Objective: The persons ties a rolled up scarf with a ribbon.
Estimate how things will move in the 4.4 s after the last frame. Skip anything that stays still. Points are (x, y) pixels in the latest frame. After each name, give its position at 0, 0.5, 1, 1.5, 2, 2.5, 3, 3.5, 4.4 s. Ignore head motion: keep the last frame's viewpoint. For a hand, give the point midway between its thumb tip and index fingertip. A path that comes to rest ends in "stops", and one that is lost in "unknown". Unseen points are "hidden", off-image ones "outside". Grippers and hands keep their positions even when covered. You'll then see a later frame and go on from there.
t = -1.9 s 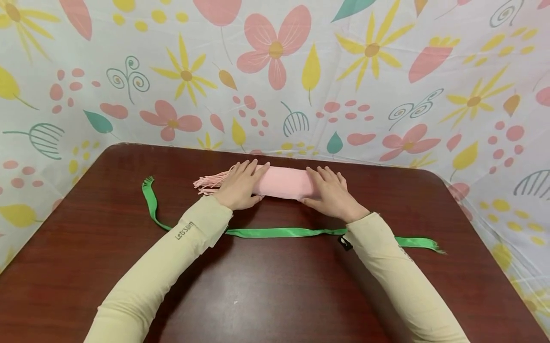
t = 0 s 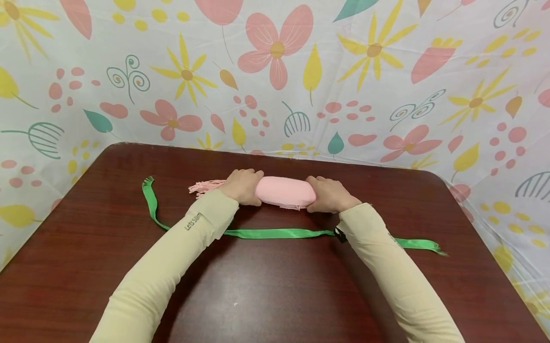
rolled pink fringed scarf: (283, 191) (283, 193) (284, 189) (284, 187) (285, 188) (287, 187) (287, 185) (288, 190) (287, 204)
left hand: (269, 191) (266, 192) (266, 188) (266, 186) (266, 184) (268, 177) (268, 169) (270, 166) (279, 173)
right hand: (317, 197) (319, 200) (320, 195) (321, 195) (322, 198) (322, 199) (320, 202) (319, 207) (311, 227)

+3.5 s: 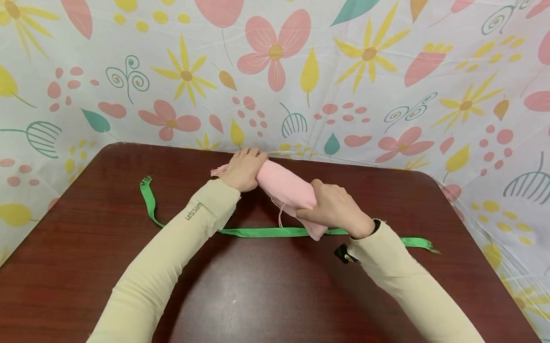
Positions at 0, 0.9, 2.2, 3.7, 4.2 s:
rolled pink fringed scarf: (286, 190) (285, 203) (283, 219) (276, 228) (275, 228)
left hand: (268, 166) (277, 173) (285, 180) (282, 190) (282, 191)
right hand: (317, 206) (309, 225) (297, 242) (289, 252) (289, 254)

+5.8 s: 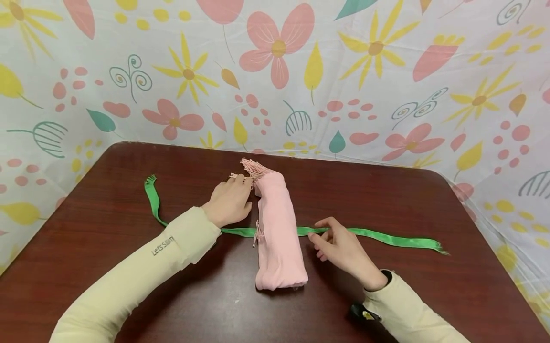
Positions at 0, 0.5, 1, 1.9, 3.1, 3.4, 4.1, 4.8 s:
left hand: (258, 192) (242, 210) (226, 226) (202, 228) (219, 212) (229, 209) (239, 196) (252, 195)
right hand: (321, 231) (333, 228) (342, 228) (352, 232) (350, 220) (348, 213) (334, 206) (320, 200)

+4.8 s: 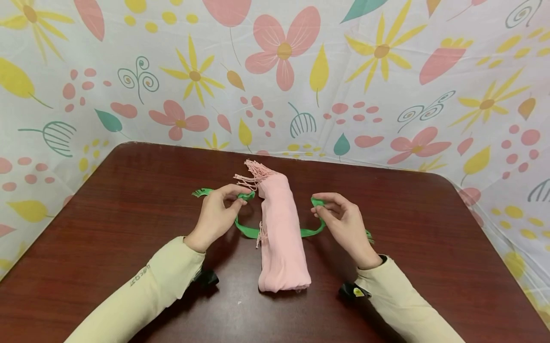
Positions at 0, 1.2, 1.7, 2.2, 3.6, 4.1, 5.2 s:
green satin ribbon: (305, 232) (290, 215) (285, 210) (285, 209) (283, 209) (282, 211) (279, 216)
left hand: (255, 196) (281, 196) (286, 198) (293, 199) (291, 198) (285, 205) (269, 213)
right hand: (324, 202) (293, 206) (292, 202) (293, 199) (293, 201) (297, 202) (305, 203)

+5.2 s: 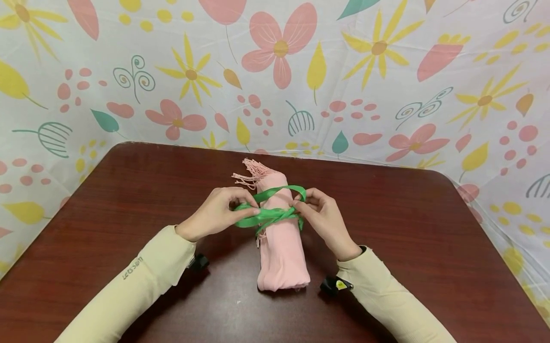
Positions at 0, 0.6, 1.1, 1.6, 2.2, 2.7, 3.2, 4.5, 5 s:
left hand: (267, 212) (254, 214) (251, 215) (247, 221) (242, 223) (238, 224) (230, 226) (216, 228) (219, 228)
right hand: (303, 201) (309, 203) (318, 203) (329, 203) (337, 205) (349, 211) (357, 214) (367, 225) (366, 225)

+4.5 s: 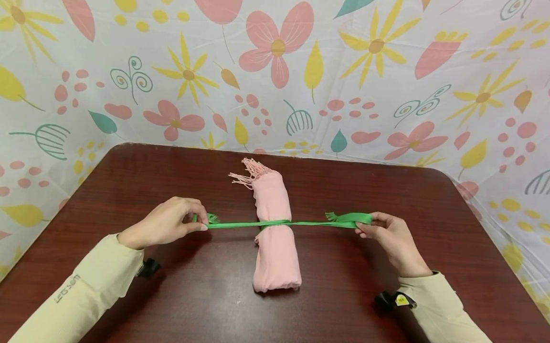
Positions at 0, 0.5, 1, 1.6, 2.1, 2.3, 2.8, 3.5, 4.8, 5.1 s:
left hand: (215, 228) (218, 228) (229, 230) (237, 231) (239, 230) (241, 231) (247, 226) (254, 229) (249, 205) (250, 204)
right hand: (366, 224) (366, 224) (361, 222) (360, 222) (360, 226) (353, 229) (338, 231) (321, 232) (323, 212) (321, 210)

